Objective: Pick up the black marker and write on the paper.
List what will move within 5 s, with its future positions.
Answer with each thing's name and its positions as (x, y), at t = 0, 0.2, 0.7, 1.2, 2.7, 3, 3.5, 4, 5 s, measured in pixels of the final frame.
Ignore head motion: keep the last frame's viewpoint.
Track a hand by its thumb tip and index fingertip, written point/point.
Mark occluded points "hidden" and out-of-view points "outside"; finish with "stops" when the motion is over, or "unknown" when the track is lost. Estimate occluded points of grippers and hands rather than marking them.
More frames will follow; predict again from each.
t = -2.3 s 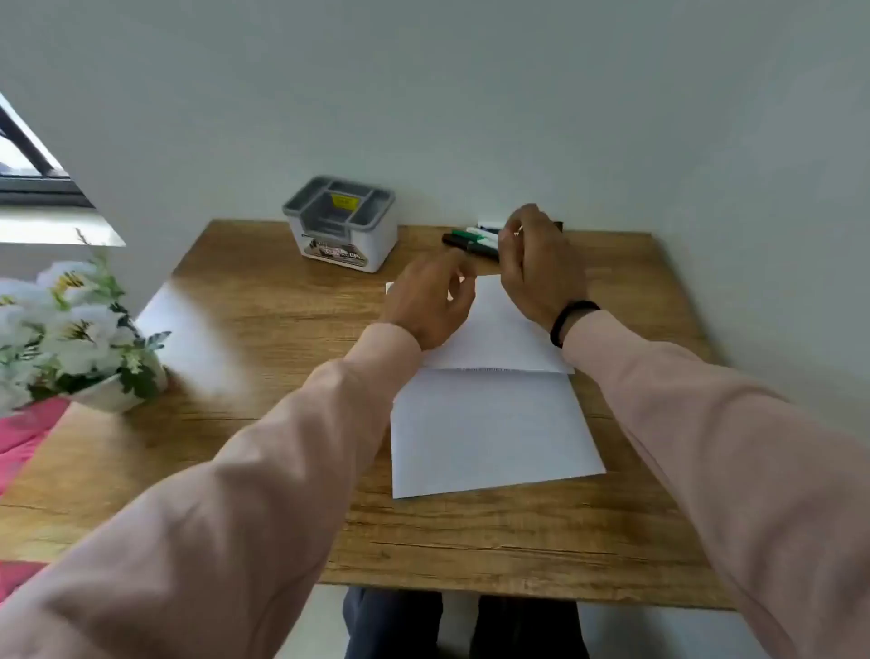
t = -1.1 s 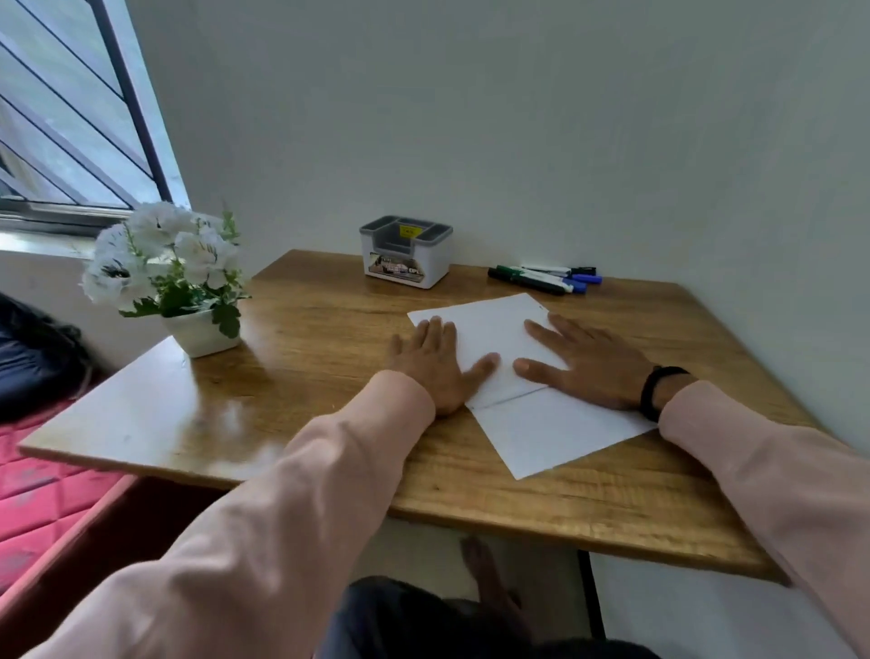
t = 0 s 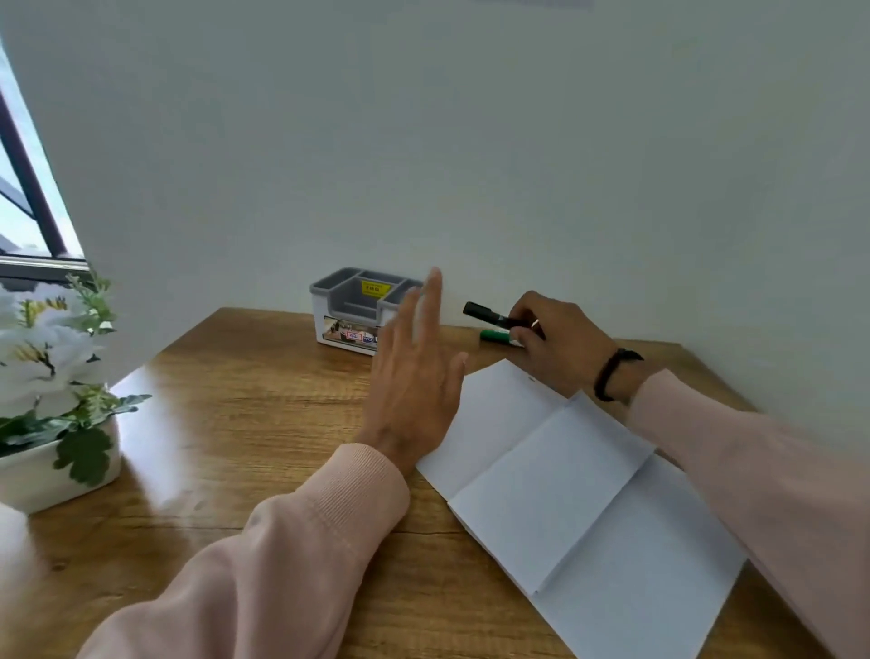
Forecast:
folded white paper: (551, 489) (551, 489) (551, 489) (551, 489) (494, 497) (505, 516) (496, 475) stops
black marker: (506, 322) (506, 353) (519, 393) (523, 404) (565, 453) (555, 451) (548, 451) stops
left hand: (467, 353)/(437, 276) (494, 364)/(502, 317) (492, 407)/(516, 363) (489, 426)/(511, 392) (486, 439)/(499, 433) (490, 457)/(505, 426) (483, 480)/(505, 427) stops
right hand: (519, 331)/(517, 327) (517, 365)/(500, 348) (511, 399)/(514, 389) (507, 409)/(533, 413) (507, 455)/(484, 462) (505, 493)/(496, 488) (492, 492)/(500, 494) (490, 489)/(499, 499) (496, 484)/(505, 496)

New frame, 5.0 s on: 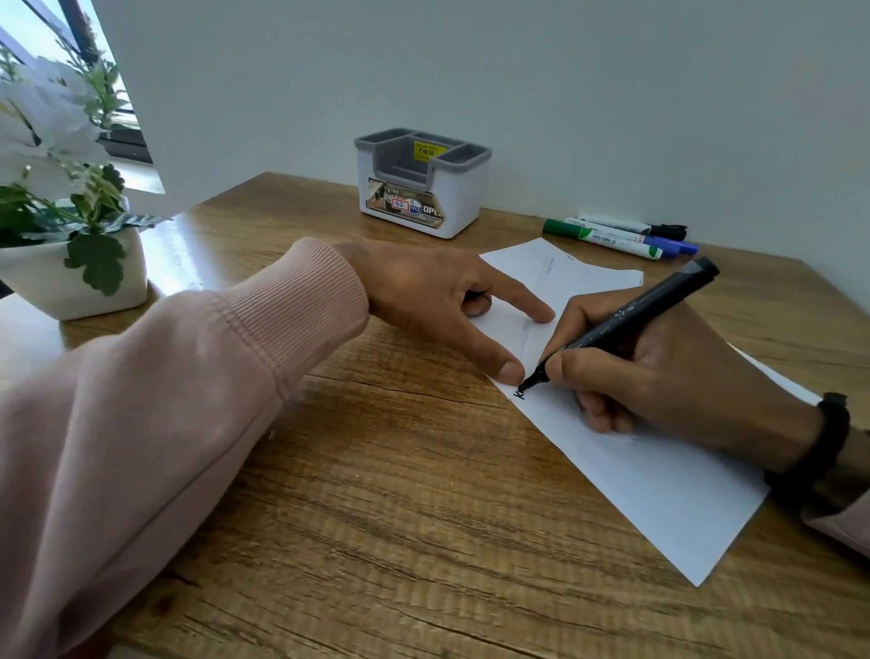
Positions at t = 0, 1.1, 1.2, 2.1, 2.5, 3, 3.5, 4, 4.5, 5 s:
folded white paper: (546, 342) (552, 390) (554, 389) (559, 385) (560, 384) (560, 384) (563, 379) (583, 344) stops
black marker: (621, 323) (628, 321) (630, 320) (634, 315) (627, 314) (630, 311) (628, 307) (680, 291) (702, 276) (671, 282)
left hand: (531, 355)/(560, 306) (528, 355)/(559, 303) (529, 356)/(559, 306) (524, 353)/(560, 301) (527, 358)/(558, 306) (526, 354)/(557, 301) (524, 356)/(556, 303) (527, 339)/(568, 246) (493, 265)/(542, 245) (532, 269)/(556, 244)
right hand: (547, 362)/(556, 374) (550, 355)/(559, 367) (552, 354)/(558, 366) (555, 345)/(564, 355) (554, 344)/(564, 358) (556, 339)/(563, 352) (554, 333)/(561, 347) (605, 285)/(597, 318) (638, 248)/(613, 239) (666, 254)/(605, 237)

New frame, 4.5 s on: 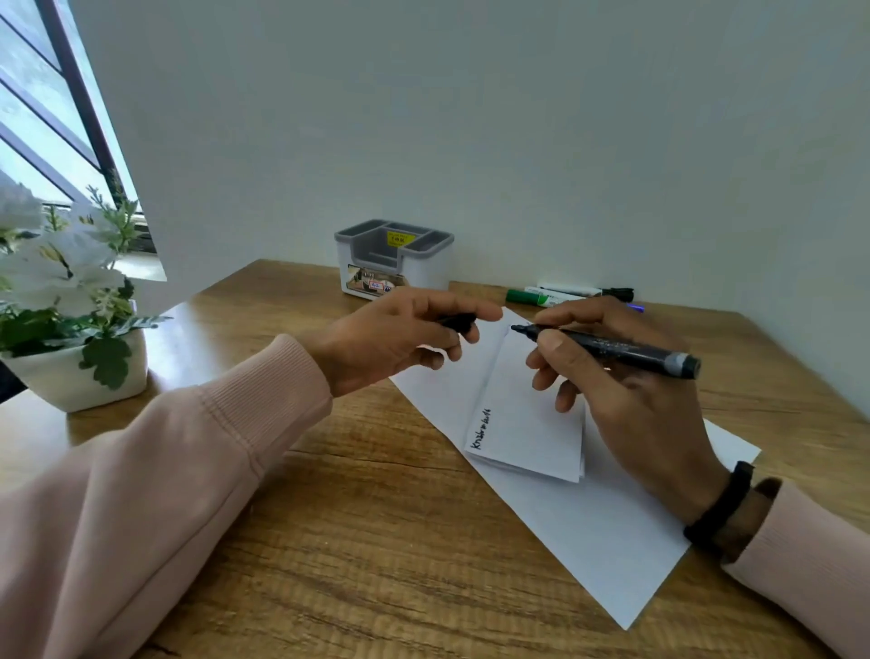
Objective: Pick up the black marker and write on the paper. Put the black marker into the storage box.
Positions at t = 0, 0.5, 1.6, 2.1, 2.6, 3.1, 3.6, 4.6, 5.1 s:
black marker: (609, 349) (588, 354) (551, 372) (573, 361) (545, 339) (514, 210) (456, 185) (444, 232) (444, 232)
green and white marker: (546, 300) (546, 300) (546, 300) (546, 300) (546, 300) (546, 300) (548, 300) (550, 300) (556, 277)
left hand: (451, 340)/(492, 321) (482, 344)/(503, 321) (472, 354)/(483, 342) (466, 315)/(470, 312) (392, 275)/(387, 257) (414, 267)/(413, 260) (412, 264)/(412, 250) (455, 273)/(466, 256) (487, 302)/(489, 242)
right hand: (555, 329)/(539, 319) (579, 333)/(534, 318) (535, 344)/(493, 347) (530, 340)/(522, 326) (570, 321)/(546, 282) (520, 194)/(545, 115) (462, 171)/(490, 138) (583, 310)/(576, 290) (584, 292)/(577, 290)

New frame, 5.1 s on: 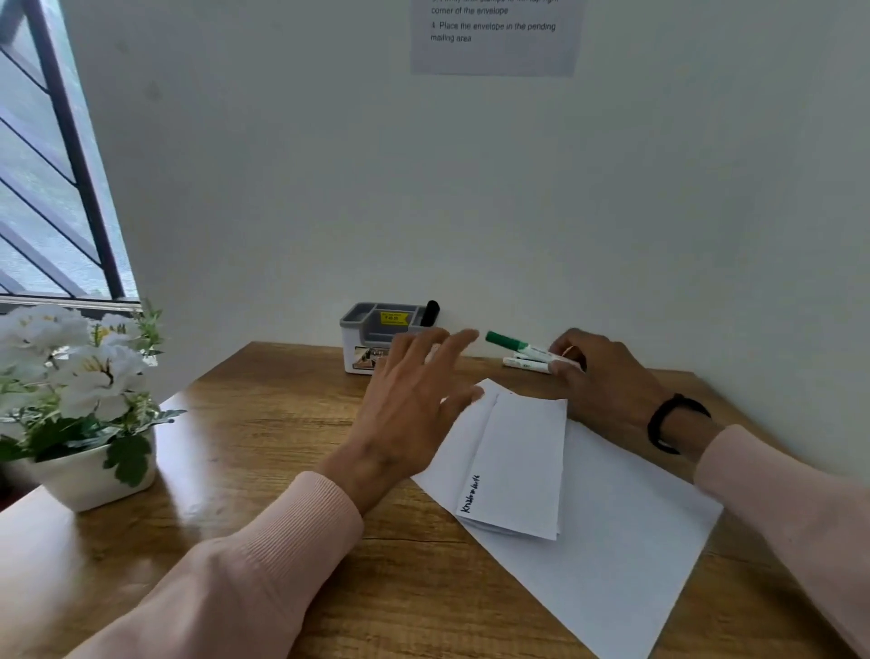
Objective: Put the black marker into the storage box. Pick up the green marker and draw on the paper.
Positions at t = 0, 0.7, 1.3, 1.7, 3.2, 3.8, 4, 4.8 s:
green and white marker: (530, 351) (572, 387) (554, 418) (562, 418) (546, 390) (581, 419) (567, 449) (548, 438)
left hand: (474, 381)/(472, 328) (520, 407)/(520, 397) (508, 430)/(503, 434) (518, 429)/(506, 434) (430, 379)/(455, 379) (494, 529)/(509, 445) (495, 529)/(508, 443) (477, 526)/(503, 437)
right hand: (556, 363)/(550, 361) (531, 370)/(536, 398) (521, 406)/(511, 428) (530, 404)/(520, 424) (541, 388)/(527, 379) (525, 399)/(502, 412) (502, 463)/(506, 458) (494, 473)/(506, 473)

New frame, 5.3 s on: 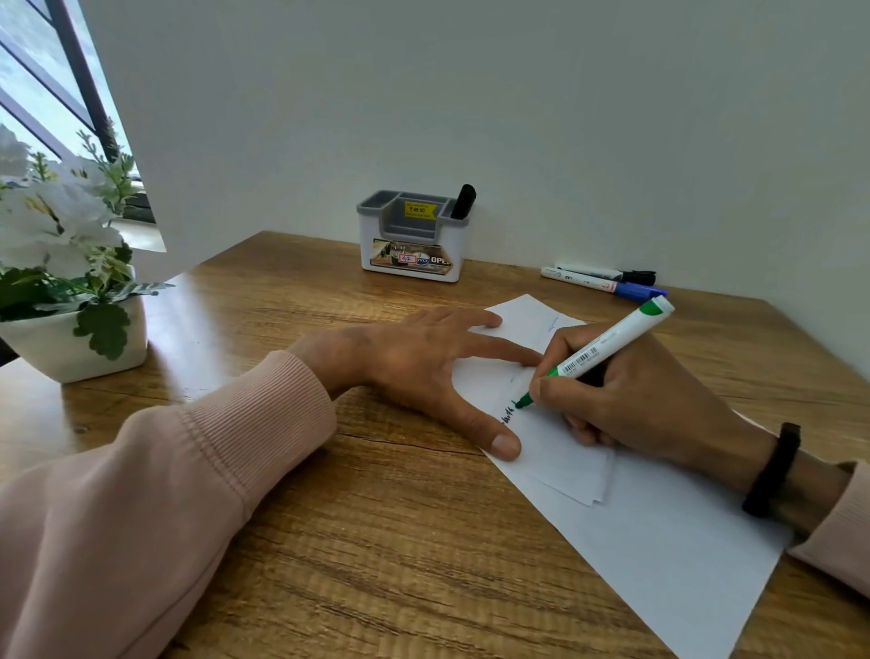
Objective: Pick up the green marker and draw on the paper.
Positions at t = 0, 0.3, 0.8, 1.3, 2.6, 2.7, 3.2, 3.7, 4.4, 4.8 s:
green and white marker: (597, 351) (597, 349) (601, 343) (601, 338) (614, 328) (614, 330) (649, 313) (574, 361) (549, 346) (558, 326)
left hand: (502, 440)/(539, 348) (502, 442)/(539, 350) (501, 440)/(540, 348) (501, 437)/(537, 349) (502, 441)/(541, 352) (503, 440)/(539, 351) (419, 386)/(443, 351) (456, 335)/(461, 308) (465, 312)/(483, 283) (470, 301)/(483, 272)
right hand: (534, 387)/(545, 394) (533, 380)/(547, 390) (538, 373)/(554, 383) (535, 365)/(554, 378) (547, 350)/(562, 367) (543, 354)/(561, 370) (595, 291)/(594, 293) (545, 353)/(542, 331) (537, 350)/(521, 309) (558, 320)/(560, 307)

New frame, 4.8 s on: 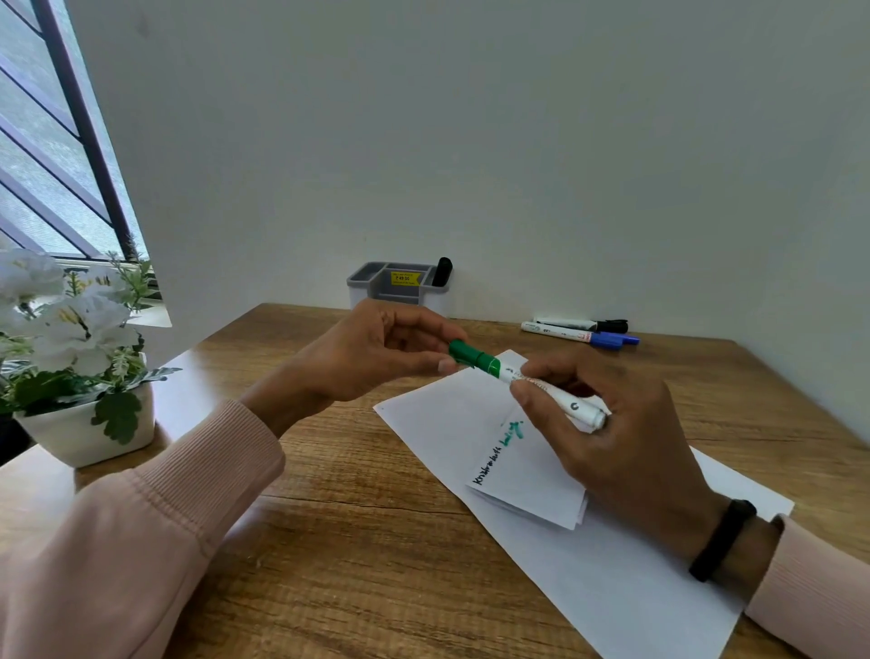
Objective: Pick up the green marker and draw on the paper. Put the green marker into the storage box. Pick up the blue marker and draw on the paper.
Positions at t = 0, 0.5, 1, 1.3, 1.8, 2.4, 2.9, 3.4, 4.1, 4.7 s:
green and white marker: (527, 386) (566, 374) (576, 399) (575, 397) (444, 277) (377, 248) (408, 265) (429, 272) stops
left hand: (448, 367)/(459, 339) (523, 387)/(515, 357) (548, 422)/(565, 377) (547, 418)/(564, 376) (427, 291)/(422, 264) (350, 256)/(340, 222) (387, 265)/(389, 232) (428, 262)/(424, 237) (482, 317)/(482, 377) (517, 351)/(524, 314)
right hand: (523, 383)/(525, 370) (527, 380)/(573, 394) (520, 393)/(585, 429) (522, 388)/(575, 425) (543, 366)/(545, 336) (509, 398)/(506, 401) (512, 394)/(510, 406) (524, 379)/(522, 396) (581, 342)/(581, 330) (527, 322)/(535, 341)

